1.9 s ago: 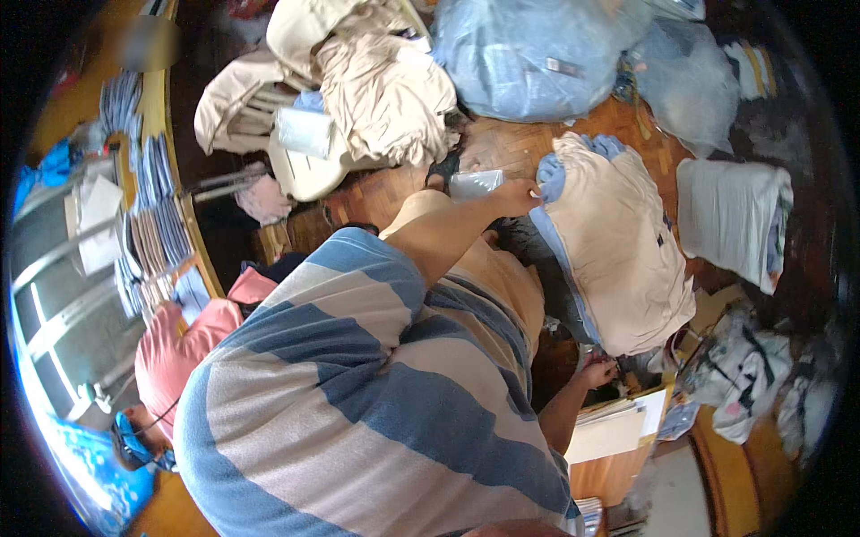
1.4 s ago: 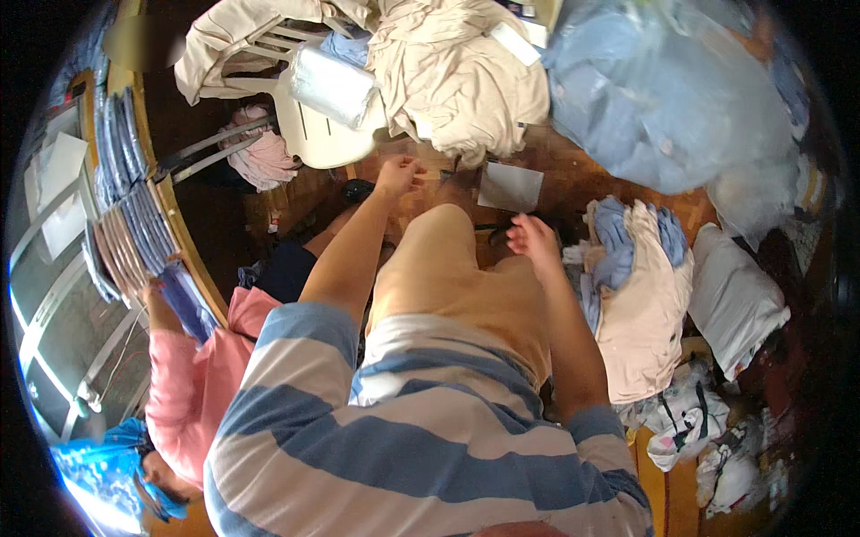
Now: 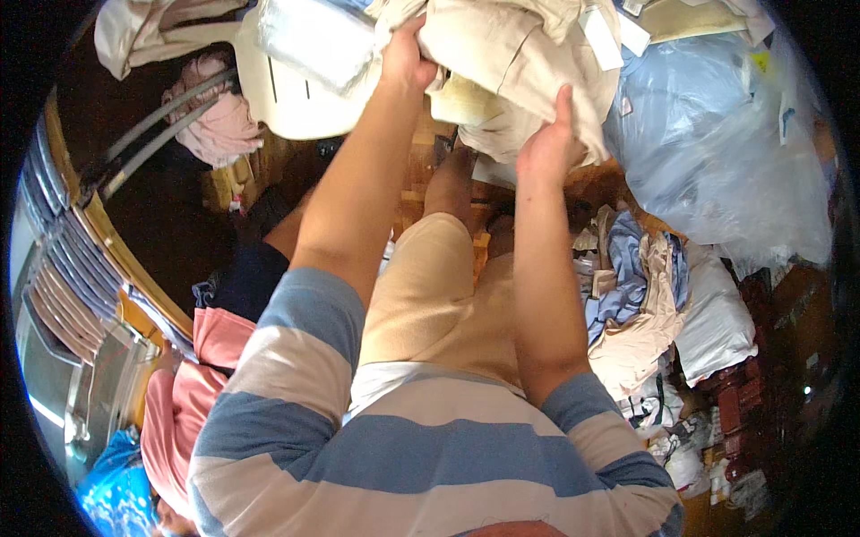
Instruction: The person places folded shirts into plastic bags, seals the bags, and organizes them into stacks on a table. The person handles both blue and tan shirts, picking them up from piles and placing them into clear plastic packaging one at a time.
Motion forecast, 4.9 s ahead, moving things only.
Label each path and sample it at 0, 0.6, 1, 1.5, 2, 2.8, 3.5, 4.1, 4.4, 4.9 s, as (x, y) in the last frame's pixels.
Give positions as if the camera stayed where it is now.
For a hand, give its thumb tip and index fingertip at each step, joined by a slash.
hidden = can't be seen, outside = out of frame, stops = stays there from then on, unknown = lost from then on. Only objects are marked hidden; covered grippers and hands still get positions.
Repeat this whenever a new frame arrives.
loose tan shirt: (497, 56) (493, 71) (539, 63) (539, 63) (539, 63) hidden hidden hidden hidden hidden
left hand: (421, 14)/(432, 10) (385, 33)/(392, 31) (483, 207)/(481, 198) (558, 258)/(558, 241) (585, 312)/(585, 295) (575, 280)/(574, 271) (480, 430)/(480, 425) (579, 374)/(581, 366) (588, 381)/(590, 374) (514, 428)/(512, 423)
right hand: (567, 89)/(568, 90) (491, 135)/(471, 137) (534, 310)/(533, 300) outside (558, 480)/(567, 476) (465, 427)/(459, 421) (432, 425)/(429, 416) (423, 427)/(416, 418) (414, 407)/(404, 397) (470, 421)/(470, 413)

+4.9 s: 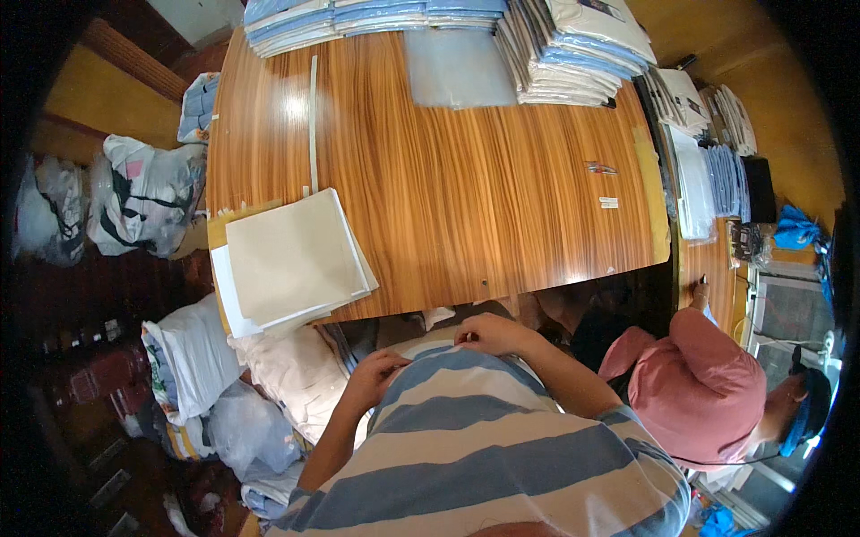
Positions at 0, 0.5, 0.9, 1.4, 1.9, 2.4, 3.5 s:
bagged tan shirt: (599, 20) (599, 20) (599, 20) (599, 20) (594, 10) (583, 6) (465, 187)
left hand: (405, 371)/(406, 365) (429, 362)/(431, 356) (459, 324)/(459, 312) (568, 138)/(559, 122) (534, 23)/(508, 29) (527, 11)/(513, 16) (403, 151)/(402, 143)
right hand: (460, 348)/(457, 341) (455, 359)/(448, 347) (544, 246)/(538, 239) (626, 74)/(607, 72) (641, 38)/(631, 45) (632, 23)/(627, 31) (501, 236)/(494, 245)

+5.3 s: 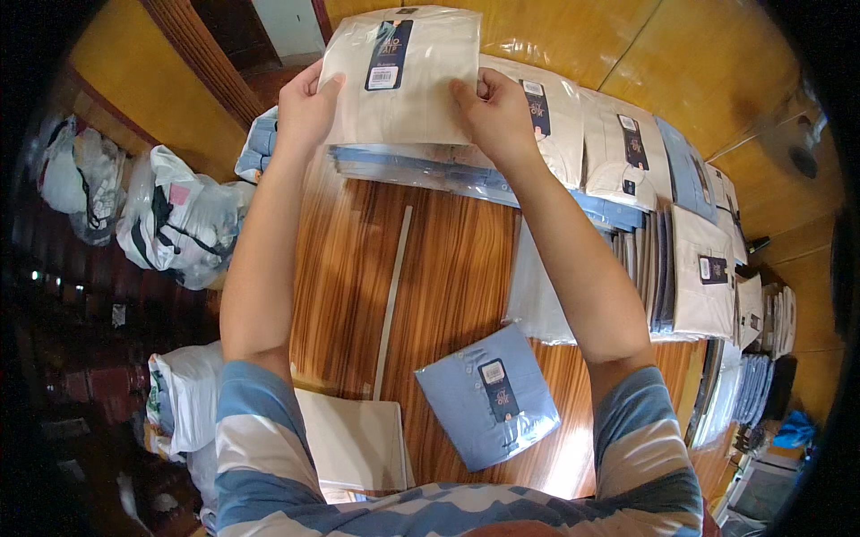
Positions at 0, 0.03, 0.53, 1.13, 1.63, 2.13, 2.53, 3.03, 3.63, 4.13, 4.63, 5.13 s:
bagged blue shirt: (486, 396) (486, 396) (486, 396) (486, 396) (493, 394) (512, 435) (490, 388) hidden hidden hidden hidden hidden
bagged tan shirt: (703, 273) (703, 273) (703, 273) (703, 273) (703, 273) (709, 283) (556, 516) (502, 429) (549, 121) (523, 110) (524, 100) (524, 100)
left hand: (341, 79)/(337, 65) (344, 76)/(339, 62) (345, 40)/(349, 25) (335, 66)/(315, 60) (483, 450)/(489, 417) (497, 464)/(498, 442) (397, 432)/(446, 425) (467, 446)/(451, 421) (490, 117)/(460, 97) (487, 153)/(492, 150) (471, 122)/(491, 149) (602, 351)/(598, 352)
right hand: (452, 87)/(456, 93) (450, 86)/(457, 90) (484, 37)/(464, 45) (495, 62)/(500, 88) (618, 401)/(634, 385) (718, 328)/(720, 316) (618, 489)/(624, 481) (534, 437)/(543, 427) (586, 139)/(615, 138) (555, 119)/(580, 111) (570, 180)/(590, 149) (698, 343)/(690, 335)

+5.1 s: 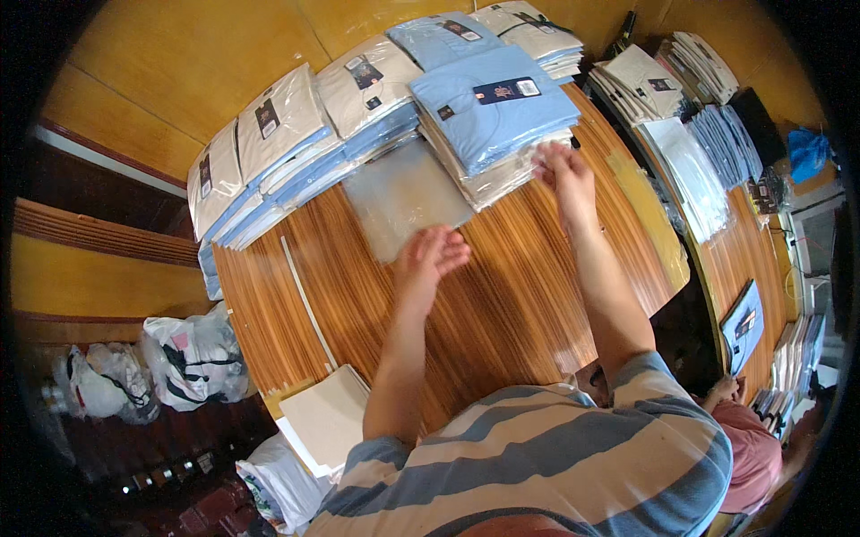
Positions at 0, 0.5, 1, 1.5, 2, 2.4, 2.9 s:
bagged blue shirt: (490, 101) (482, 101) (483, 95) (488, 163) (371, 76) (359, 76) (345, 80)
left hand: (435, 228)/(448, 230) (546, 195)/(543, 186) (489, 102)/(501, 101) (438, 163)/(443, 161) (357, 119)/(342, 123) (358, 109)/(367, 108) (412, 178)/(416, 172)
right hand: (550, 146)/(546, 146) (531, 131)/(517, 111) (537, 133)/(519, 112) (533, 125)/(525, 122) (402, 52)/(422, 53) (384, 49)/(400, 37) (489, 135)/(484, 101)

